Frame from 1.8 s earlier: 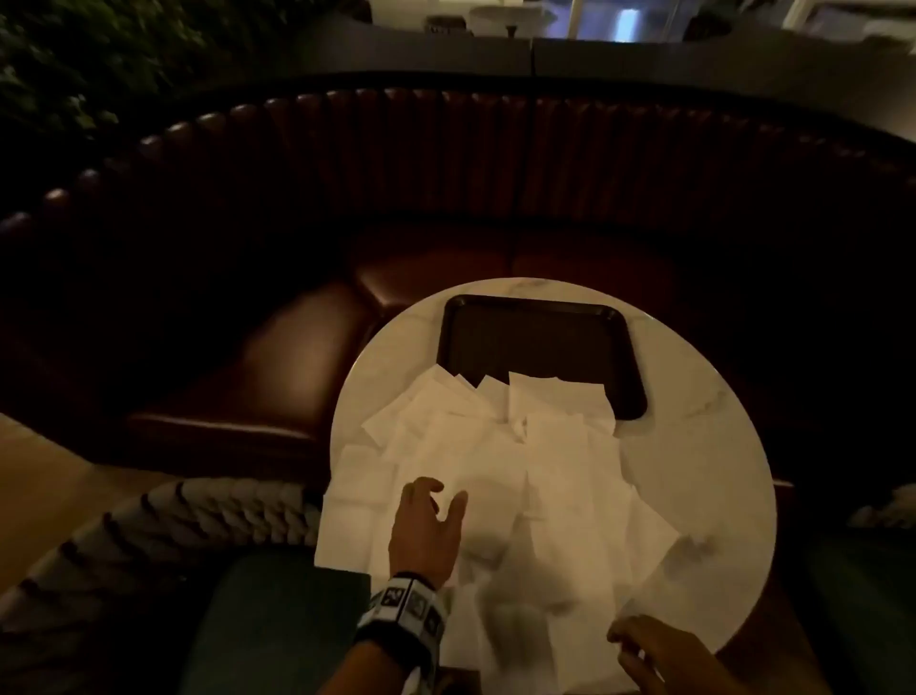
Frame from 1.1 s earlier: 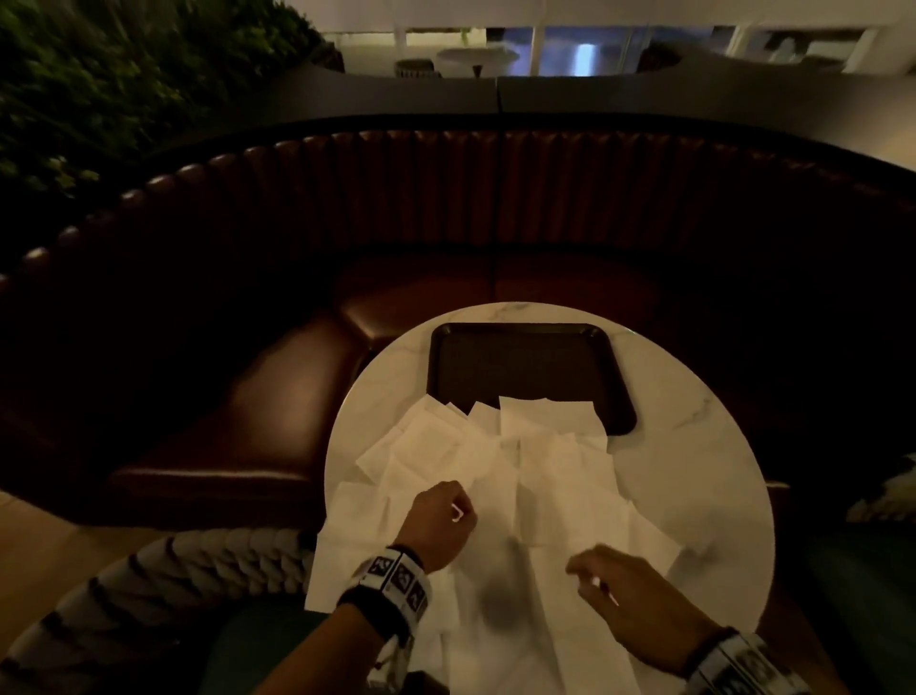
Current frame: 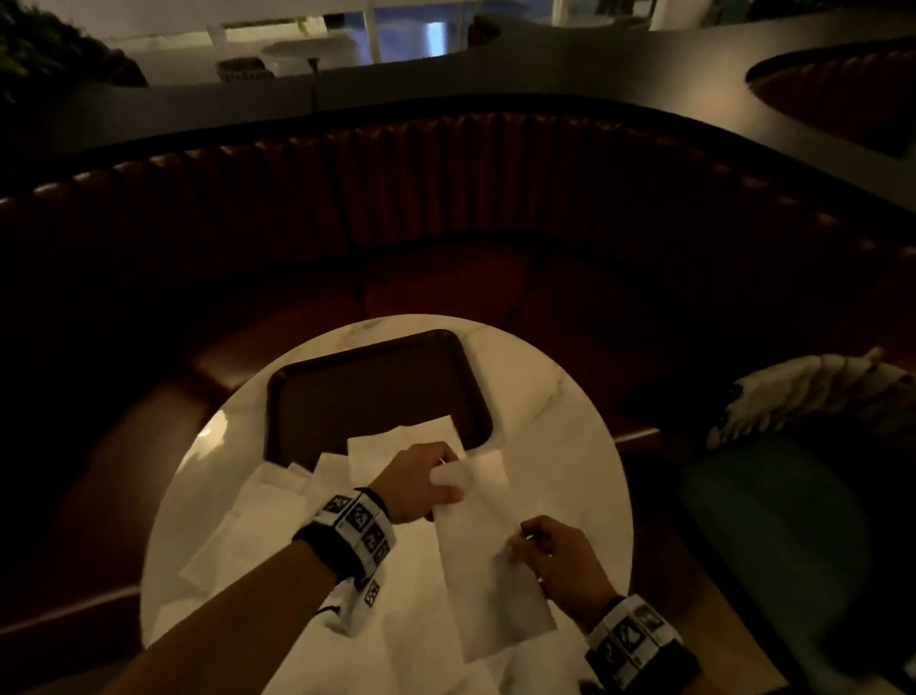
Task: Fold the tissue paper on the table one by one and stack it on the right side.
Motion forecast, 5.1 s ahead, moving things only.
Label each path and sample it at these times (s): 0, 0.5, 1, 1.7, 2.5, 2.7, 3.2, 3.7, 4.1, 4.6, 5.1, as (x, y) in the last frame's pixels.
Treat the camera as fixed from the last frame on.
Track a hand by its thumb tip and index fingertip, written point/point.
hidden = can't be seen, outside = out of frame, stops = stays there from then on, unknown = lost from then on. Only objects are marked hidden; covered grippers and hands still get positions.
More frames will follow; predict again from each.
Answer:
white tissue paper: (490, 555) (568, 500) (563, 501) (563, 501) (563, 501) (563, 501) (563, 501) (563, 501) hidden hidden hidden
white tissue paper: hidden hidden hidden (404, 538) outside outside (362, 679) (435, 623) (553, 520) (563, 512) (562, 504)
left hand: (465, 493)/(458, 474) (548, 463)/(541, 443) (513, 447)/(513, 435) (351, 633)/(350, 630) (301, 685)/(312, 660) (298, 685)/(307, 675) (303, 620)/(309, 617) (398, 516)/(401, 525) (535, 460)/(527, 461) (558, 451)/(551, 453) (568, 437)/(556, 438)
right hand: (514, 537)/(513, 540) (590, 488)/(591, 482) (570, 540)/(559, 499) (423, 552)/(441, 556) outside outside/(329, 677) (363, 649)/(368, 649) (497, 614)/(488, 625) (592, 555)/(587, 558) (602, 531)/(604, 529) (604, 516)/(607, 518)

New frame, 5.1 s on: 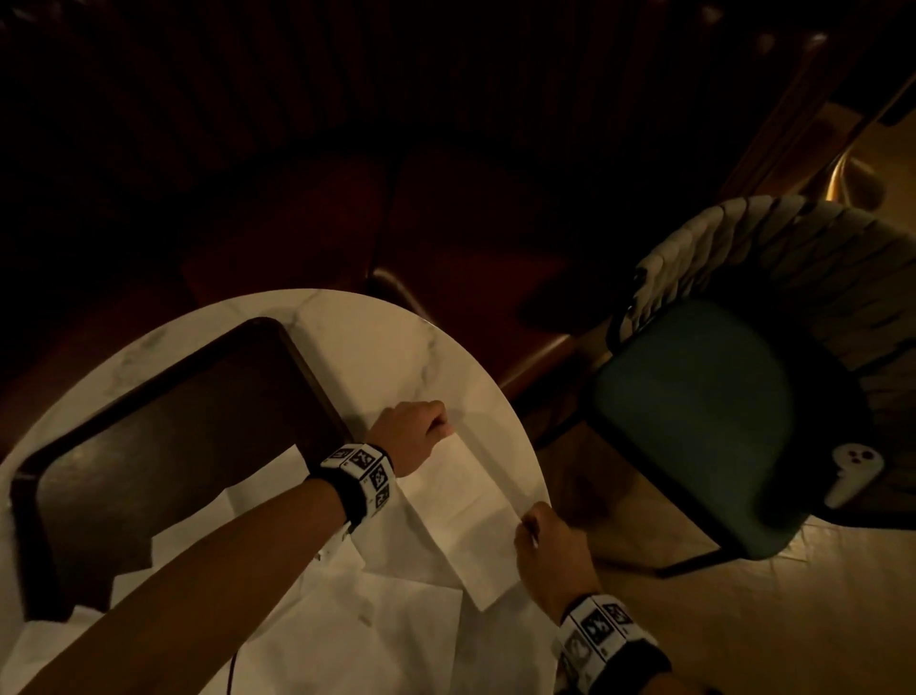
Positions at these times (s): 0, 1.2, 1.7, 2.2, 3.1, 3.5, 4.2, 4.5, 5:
white tissue paper: (464, 519) (477, 494) (477, 494) (477, 494) (477, 494) (477, 494) (477, 494) hidden hidden
white tissue paper: hidden hidden outside outside outside outside (421, 600) (461, 529) (467, 505)
left hand: (451, 427)/(437, 432) outside outside outside outside outside (371, 520)/(357, 530) (423, 456)/(407, 466) (439, 423)/(426, 429)
right hand: (514, 525)/(518, 527) outside outside outside outside outside (483, 599)/(482, 603) (511, 543)/(513, 533) (519, 502)/(523, 499)

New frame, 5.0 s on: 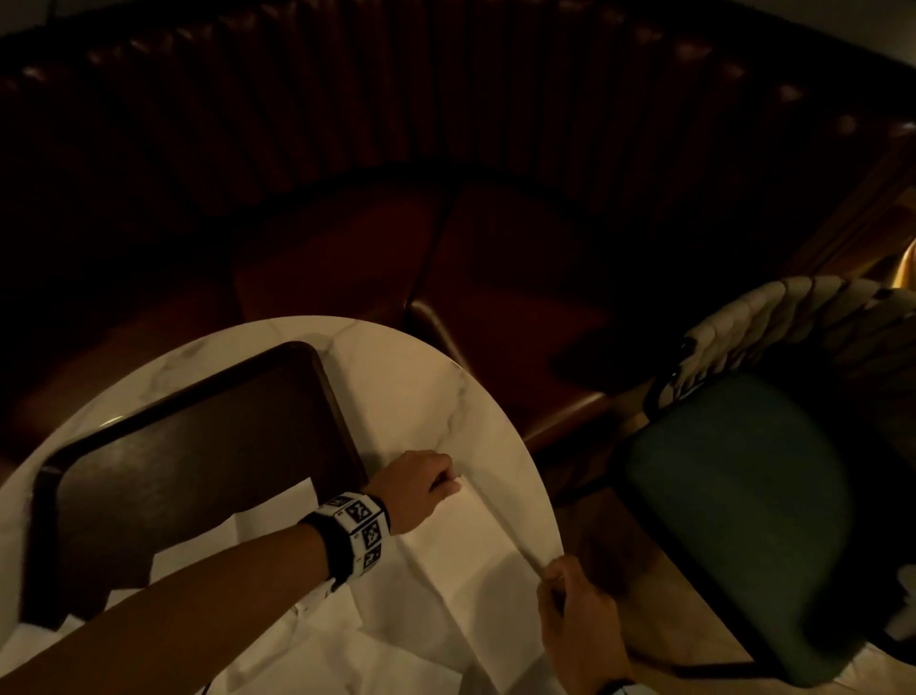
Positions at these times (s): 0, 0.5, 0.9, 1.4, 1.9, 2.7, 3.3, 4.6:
left hand: (459, 479)/(444, 483) (464, 477)/(455, 466) (468, 570)/(491, 543) (448, 573)/(472, 541) outside outside outside outside
right hand: (535, 584)/(540, 582) (527, 582)/(529, 574) (491, 627)/(476, 589) (501, 683)/(489, 616) outside outside outside outside

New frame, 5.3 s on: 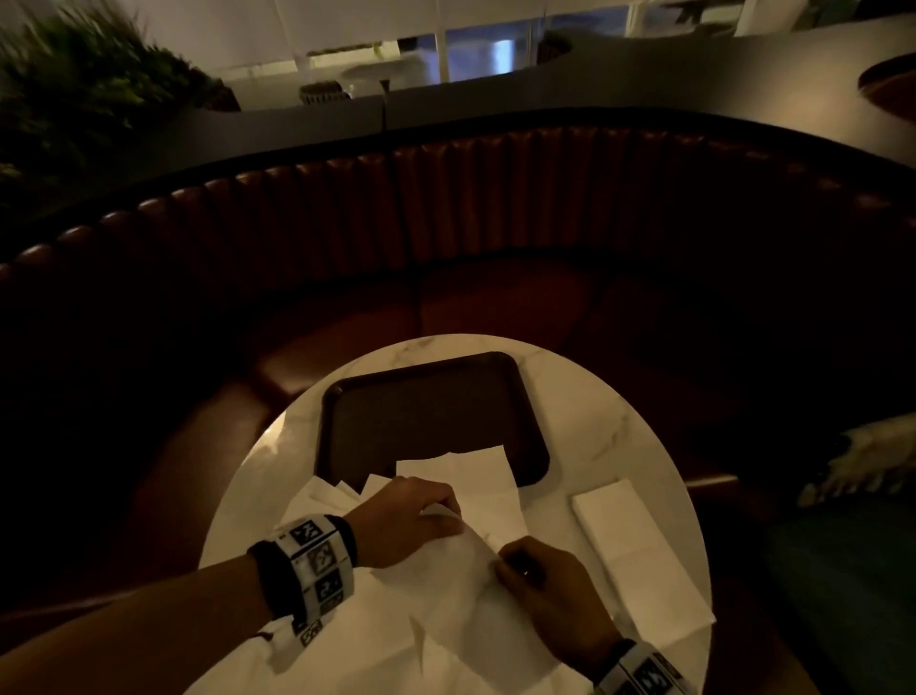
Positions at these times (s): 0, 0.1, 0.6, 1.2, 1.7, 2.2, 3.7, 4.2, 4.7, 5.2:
white tissue paper: (472, 602) (482, 600) (589, 576) (627, 556) (636, 552) stops
white tissue paper: hidden hidden hidden hidden hidden hidden (457, 679) outside outside outside
left hand: (464, 518)/(461, 521) (477, 516)/(473, 523) (569, 518)/(567, 497) (596, 577)/(626, 548) (611, 571)/(639, 537) (502, 500)/(509, 477) (419, 621)/(432, 613) (393, 689)/(385, 694) (298, 665)/(296, 675) (350, 600)/(353, 624)
right hand: (493, 560)/(492, 563) (500, 559)/(500, 561) (619, 557)/(620, 560) (662, 529)/(658, 529) (646, 586)/(637, 561) (640, 595)/(640, 581) (451, 658)/(464, 645) outside/(399, 682) outside outside

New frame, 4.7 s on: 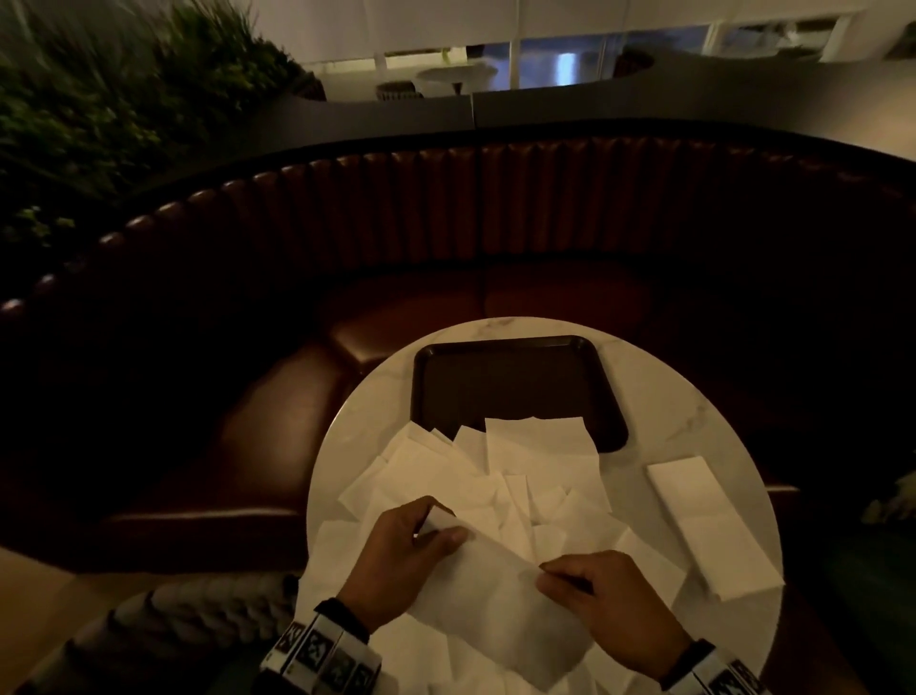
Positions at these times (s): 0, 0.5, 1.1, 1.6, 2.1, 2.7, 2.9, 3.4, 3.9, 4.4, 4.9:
white tissue paper: (501, 599) (540, 575) (706, 556) (725, 525) (717, 519) stops
white tissue paper: hidden hidden hidden hidden hidden hidden hidden hidden (522, 598) (516, 593) (535, 556)
left hand: (462, 528)/(459, 536) (501, 487)/(497, 510) (676, 484)/(670, 492) (702, 453)/(695, 457) (687, 459)/(679, 458) (508, 636)/(504, 597) (470, 633)/(440, 589) (460, 574)/(434, 577) (501, 576)/(489, 576) (485, 544)/(486, 538) (476, 502)/(476, 510)
right hand: (534, 582)/(525, 581) (603, 592)/(600, 593) (719, 538)/(720, 543) (741, 511)/(745, 508) (737, 512)/(735, 506) (599, 636)/(570, 603) (542, 604)/(526, 574) (582, 644)/(571, 620) (532, 574)/(514, 534) (493, 556)/(491, 552) (597, 530)/(577, 528)

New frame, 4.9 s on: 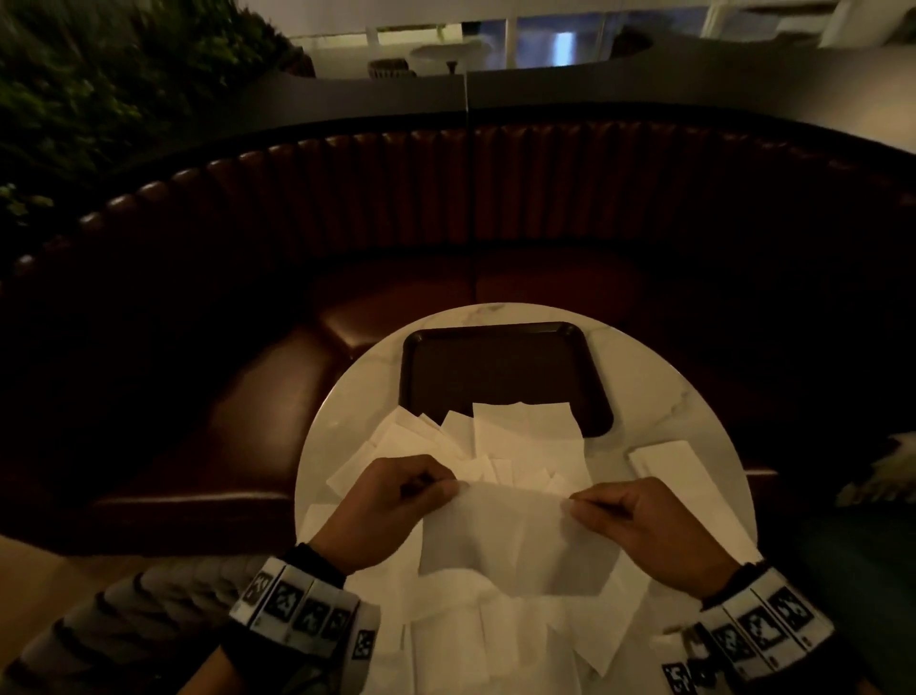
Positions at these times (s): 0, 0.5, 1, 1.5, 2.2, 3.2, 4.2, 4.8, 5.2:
white tissue paper: (515, 537) (592, 522) (689, 500) stops
white tissue paper: hidden hidden hidden hidden hidden (599, 600) (567, 559) (504, 564) (535, 592)
left hand: (457, 485)/(458, 493) (566, 433)/(566, 440) (686, 429)/(673, 428) (688, 462)/(719, 439) (654, 497)/(706, 457) outside (613, 633)/(537, 516) (487, 511)/(489, 520) (511, 542)/(510, 462)
right hand: (575, 512)/(557, 510) (663, 546)/(651, 547) (746, 535)/(745, 538) (733, 520)/(754, 511) (678, 530)/(721, 484) (617, 618)/(596, 592) (571, 528)/(568, 527) (533, 535)/(528, 548) (546, 560)/(542, 570)

